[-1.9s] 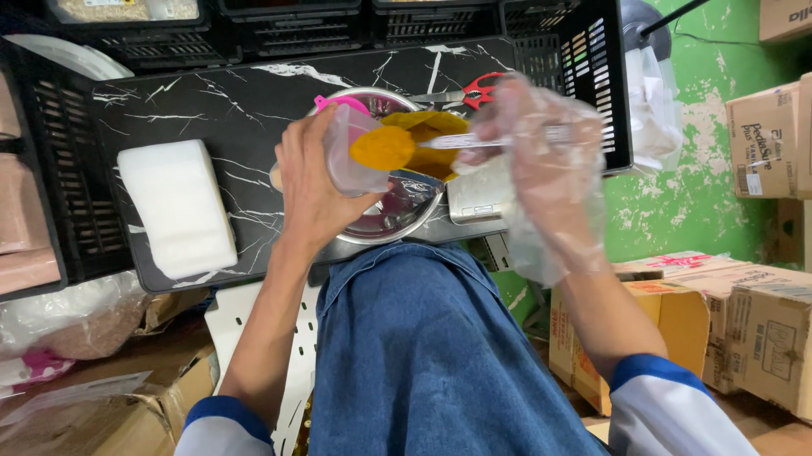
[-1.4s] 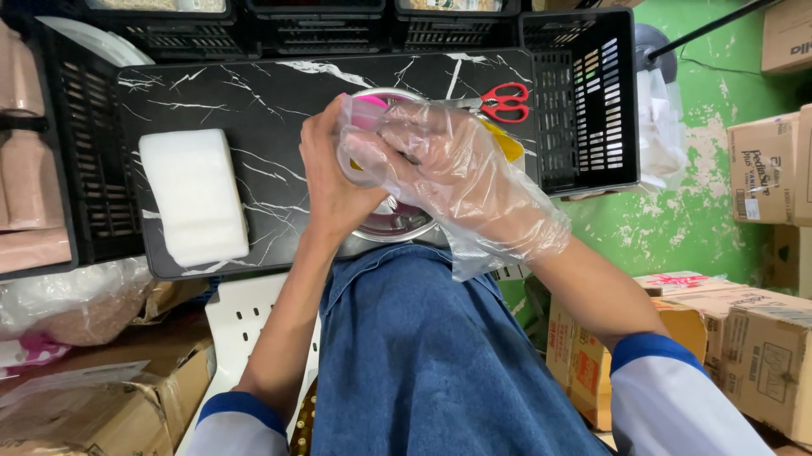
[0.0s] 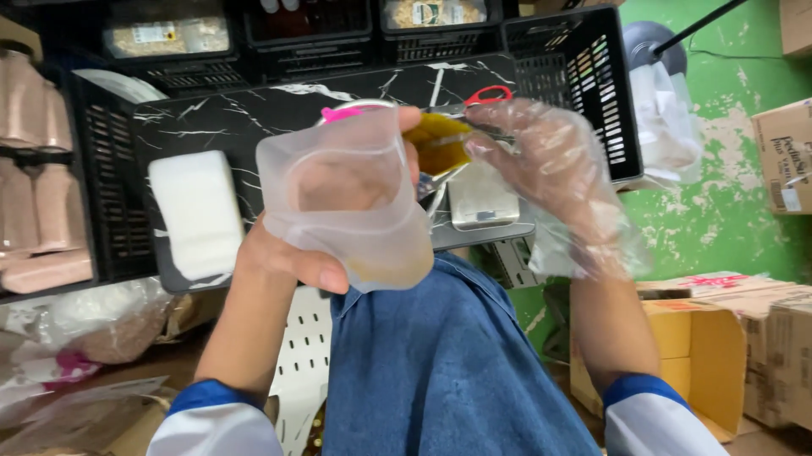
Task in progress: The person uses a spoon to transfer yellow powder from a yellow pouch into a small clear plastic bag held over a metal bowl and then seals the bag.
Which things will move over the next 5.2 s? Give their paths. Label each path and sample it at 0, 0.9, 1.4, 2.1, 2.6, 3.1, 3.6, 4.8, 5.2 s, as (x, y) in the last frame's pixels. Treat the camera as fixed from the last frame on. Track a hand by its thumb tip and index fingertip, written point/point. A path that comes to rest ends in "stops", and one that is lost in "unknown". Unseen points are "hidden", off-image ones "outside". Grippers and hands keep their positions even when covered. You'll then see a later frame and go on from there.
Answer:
small clear plastic bag: (349, 203) (480, 147) (443, 163) (442, 160) (453, 156) (363, 222) (270, 177) (301, 164) (293, 165)
metal spoon: (447, 141) (368, 126) (368, 126) (368, 126) (368, 126) (395, 127) (399, 140) hidden (428, 142)
left hand: (371, 253)/(379, 94) (516, 208)/(500, 82) (470, 189)/(429, 129) (430, 183)/(415, 133) (483, 190)/(438, 116) (431, 250)/(336, 168) (329, 182)/(236, 132) (349, 183)/(277, 126) (340, 180)/(269, 130)
right hand: (474, 141)/(476, 121) (551, 165)/(616, 113) (550, 165)/(603, 91) (548, 172)/(576, 131) (544, 176)/(555, 147) (410, 134)/(418, 105) (406, 141)/(421, 124) (392, 161)/(391, 146) (441, 140)/(439, 137)

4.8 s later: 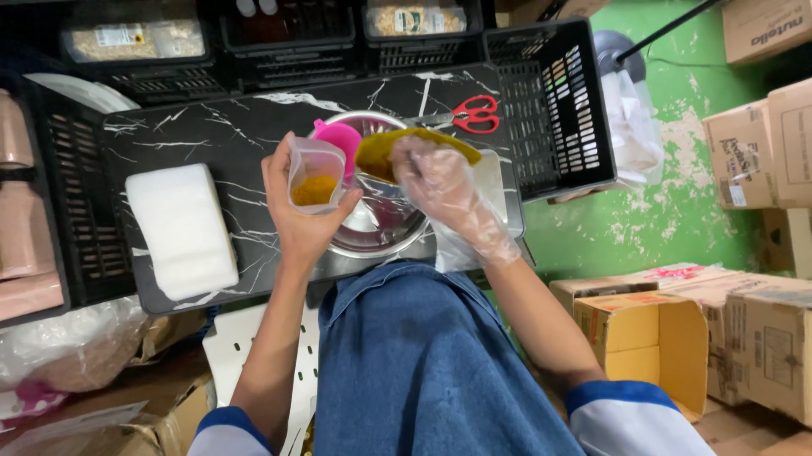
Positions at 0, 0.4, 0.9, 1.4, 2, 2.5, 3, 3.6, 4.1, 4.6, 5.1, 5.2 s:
small clear plastic bag: (315, 175) (304, 176) (313, 171) (358, 162) (370, 160) (364, 160) (483, 226) (468, 170) (468, 170) (478, 173) (405, 243) (374, 242)
metal spoon: hidden (448, 151) (470, 159) (507, 164) (390, 186) (435, 149) (621, 140) (615, 141) (603, 141) (621, 140) (503, 150) (472, 157)
left hand: (362, 193)/(288, 136) (350, 190)/(277, 140) (358, 188)/(287, 134) (395, 194)/(334, 120) (408, 190)/(340, 117) (405, 184)/(334, 123) (509, 264)/(480, 175) (492, 228)/(442, 130) (467, 208)/(435, 140) (489, 201)/(468, 143) (444, 263)/(380, 196) (414, 254)/(344, 195)
right hand: (402, 168)/(400, 153) (460, 148)/(457, 146) (503, 153)/(489, 162) (577, 169)/(558, 170) (428, 197)/(426, 182) (489, 157)/(455, 170) (730, 153)/(700, 165) (700, 153)/(674, 158) (689, 153)/(662, 156) (712, 154)/(684, 162) (561, 131)/(533, 148) (505, 130)/(489, 146)

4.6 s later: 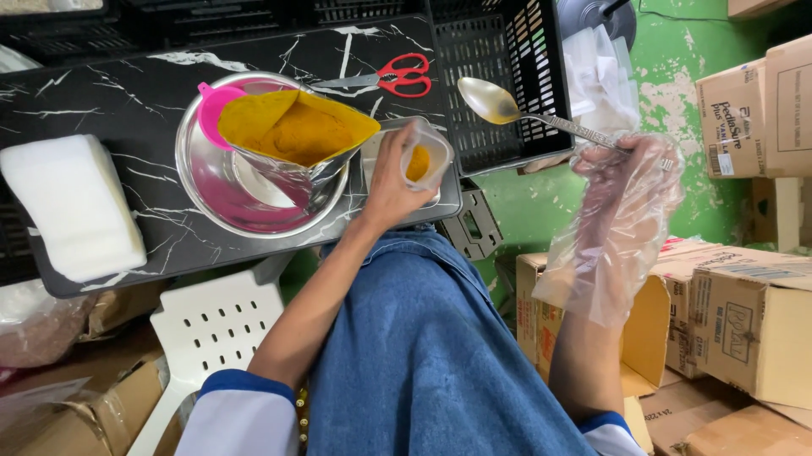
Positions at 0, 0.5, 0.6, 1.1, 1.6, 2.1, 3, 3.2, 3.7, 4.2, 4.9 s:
small clear plastic bag: (422, 156) (310, 244) (274, 243) (224, 177) (275, 146) (302, 139) (410, 208) (431, 171) (405, 156) (405, 156) (434, 165)
metal spoon: (556, 123) (412, 139) (389, 144) (408, 136) (441, 150) (300, 170) (549, 120) (562, 131) (564, 128) (537, 134) (514, 104)
left hand: (440, 185)/(413, 122) (366, 261)/(287, 190) (334, 252)/(245, 189) (289, 194)/(190, 127) (326, 176)/(247, 102) (339, 166)/(267, 91) (435, 246)/(416, 153) (450, 193)/(429, 128) (394, 209)/(372, 132) (428, 219)/(384, 115) (447, 193)/(431, 131)
right hand: (656, 139)/(629, 146) (474, 116)/(454, 134) (421, 113)/(412, 130) (454, 136)/(434, 143) (527, 154)/(502, 159) (323, 185)/(308, 168) (680, 140)/(642, 149) (691, 160)/(650, 159) (694, 133)/(654, 141) (649, 116)/(603, 129) (617, 126)/(563, 131)

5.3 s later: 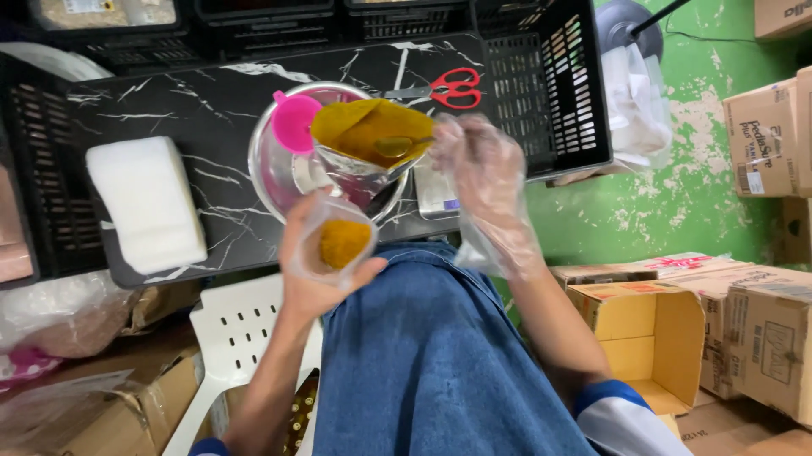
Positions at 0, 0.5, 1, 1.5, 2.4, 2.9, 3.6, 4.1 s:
small clear plastic bag: (335, 241) (276, 190) (312, 162) (332, 157) (457, 190) (452, 166) (447, 167) (457, 158)
metal spoon: (422, 141) (424, 141) (461, 162) (474, 156) (607, 138) (613, 142) (602, 146) (589, 147)
left hand: (386, 259)/(321, 194) (335, 203)/(247, 142) (360, 187)/(289, 124) (366, 185)/(306, 122) (479, 217)/(446, 151) (481, 226)/(422, 128) (421, 180)/(414, 143) (480, 193)/(445, 116)
right hand: (454, 134)/(453, 133) (447, 139)/(432, 143) (507, 156)/(495, 164) (536, 149)/(515, 162) (735, 159)/(692, 172) (727, 152)/(691, 169) (715, 155)/(679, 170) (699, 159)/(647, 157)

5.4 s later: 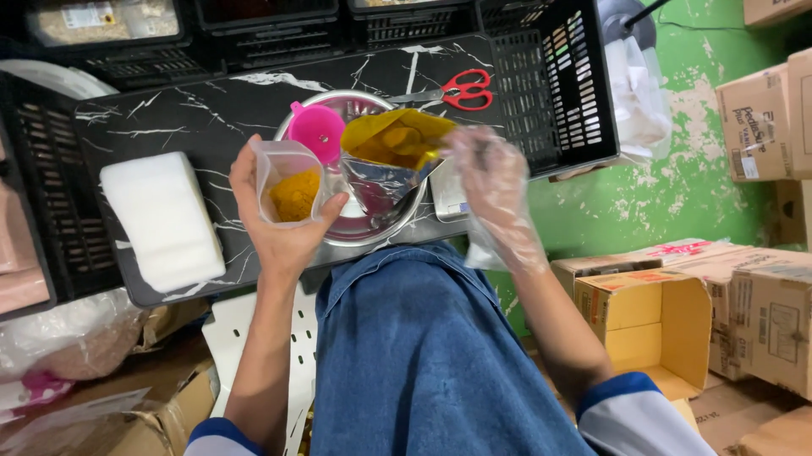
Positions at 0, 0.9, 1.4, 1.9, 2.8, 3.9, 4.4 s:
small clear plastic bag: (289, 184) (320, 165) (326, 175) (449, 174) (433, 165) (375, 238) (295, 191)
metal spoon: (438, 144) (451, 154) (446, 157) (580, 151) (565, 142) (361, 132) (438, 145)
left hand: (348, 194)/(253, 141) (361, 187)/(289, 132) (375, 195)/(296, 139) (474, 200)/(443, 144) (403, 223)/(390, 167) (403, 247)/(363, 205) (342, 200)/(264, 151)
right hand: (457, 138)/(448, 143) (511, 140)/(491, 155) (503, 174)/(485, 179) (679, 160)/(652, 176) (662, 141)/(634, 157) (371, 127)/(369, 128) (475, 124)/(463, 152)

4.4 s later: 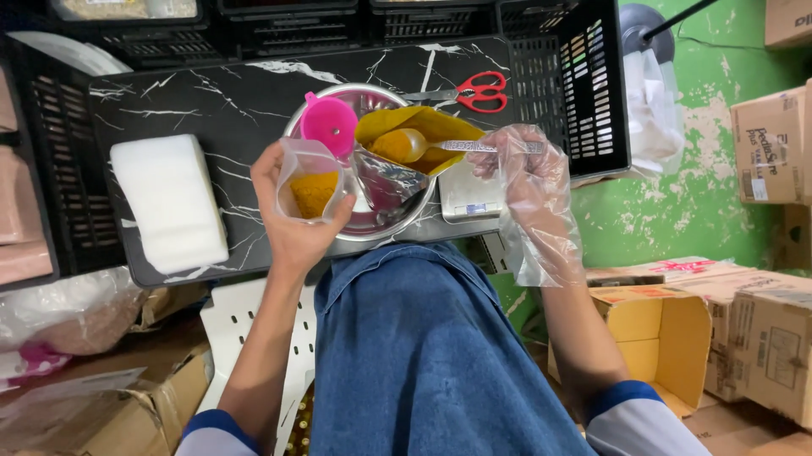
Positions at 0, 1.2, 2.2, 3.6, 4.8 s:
small clear plastic bag: (312, 182) (342, 162) (370, 215) (441, 164) (417, 203)
metal spoon: (457, 146) (495, 149) (404, 140) (368, 134) hidden
left hand: (358, 195)/(283, 140) (374, 185)/(315, 124) (411, 241)/(351, 154) (406, 218)/(386, 175) (426, 229)/(408, 185)
right hand: (499, 127)/(484, 154) (552, 137)/(535, 148) (432, 146)/(432, 136) (509, 180)/(510, 155) (331, 142)/(334, 122)

